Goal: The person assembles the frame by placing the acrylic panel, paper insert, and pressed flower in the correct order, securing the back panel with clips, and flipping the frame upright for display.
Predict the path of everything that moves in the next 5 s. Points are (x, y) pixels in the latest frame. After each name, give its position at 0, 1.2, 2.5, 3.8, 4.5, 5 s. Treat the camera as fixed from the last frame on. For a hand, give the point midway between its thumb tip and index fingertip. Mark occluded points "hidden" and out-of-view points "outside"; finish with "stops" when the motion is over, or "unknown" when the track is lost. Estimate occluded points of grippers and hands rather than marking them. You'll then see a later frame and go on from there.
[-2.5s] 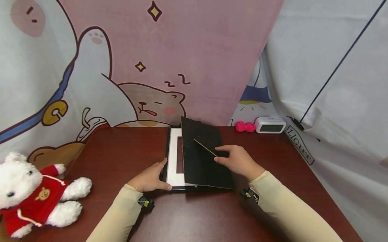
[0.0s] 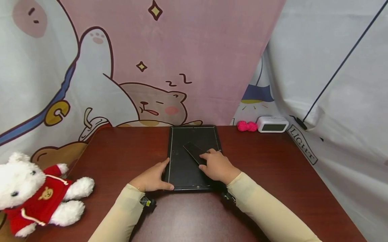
right hand: (204, 162) (204, 176) (204, 173) (224, 171) stops

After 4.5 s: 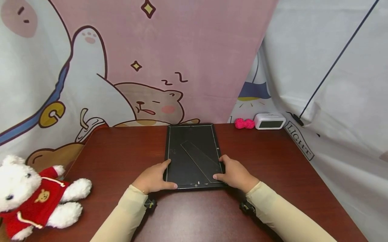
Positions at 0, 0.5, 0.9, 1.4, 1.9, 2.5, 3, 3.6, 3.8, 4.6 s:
black picture frame: (193, 157) (193, 156) (192, 156) (193, 156) (197, 162) stops
black back panel with stand: (193, 156) (193, 156) (192, 155) (193, 156) (197, 161) stops
left hand: (177, 173) (176, 172) (176, 172) (176, 172) (178, 178) (172, 160) (173, 147) stops
right hand: (222, 169) (221, 170) (219, 171) (219, 169) (223, 175) (219, 151) (217, 150) (216, 152) stops

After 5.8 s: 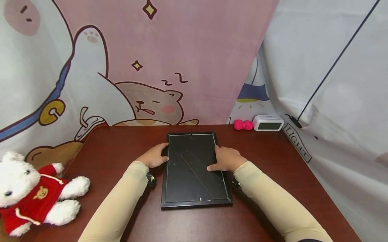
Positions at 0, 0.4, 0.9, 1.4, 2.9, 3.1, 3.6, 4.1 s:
right hand: (216, 158) (216, 157) (216, 158) (215, 156) (194, 144) (194, 145) (194, 145) (203, 148)

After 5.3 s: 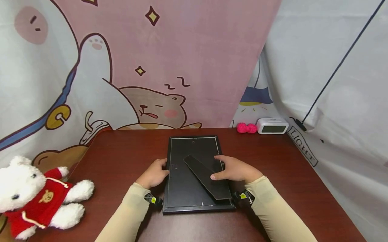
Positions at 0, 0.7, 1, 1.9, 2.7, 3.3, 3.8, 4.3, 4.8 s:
black picture frame: (196, 173) (195, 157) (193, 148) (195, 133) (193, 133) (191, 136) (192, 135) (194, 138) (196, 143)
black back panel with stand: (196, 173) (195, 157) (193, 148) (195, 136) hidden hidden hidden hidden hidden
left hand: (173, 165) (168, 152) (166, 147) (171, 149) (184, 162) (184, 161) (185, 161) (199, 172) (175, 151)
right hand: (217, 167) (218, 155) (219, 150) (211, 153) (214, 154) (227, 139) (216, 157) (226, 145) (228, 144)

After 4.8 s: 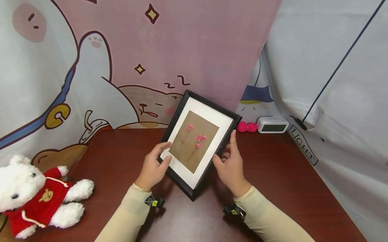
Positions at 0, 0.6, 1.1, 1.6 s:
left hand: (175, 150) (163, 145) stops

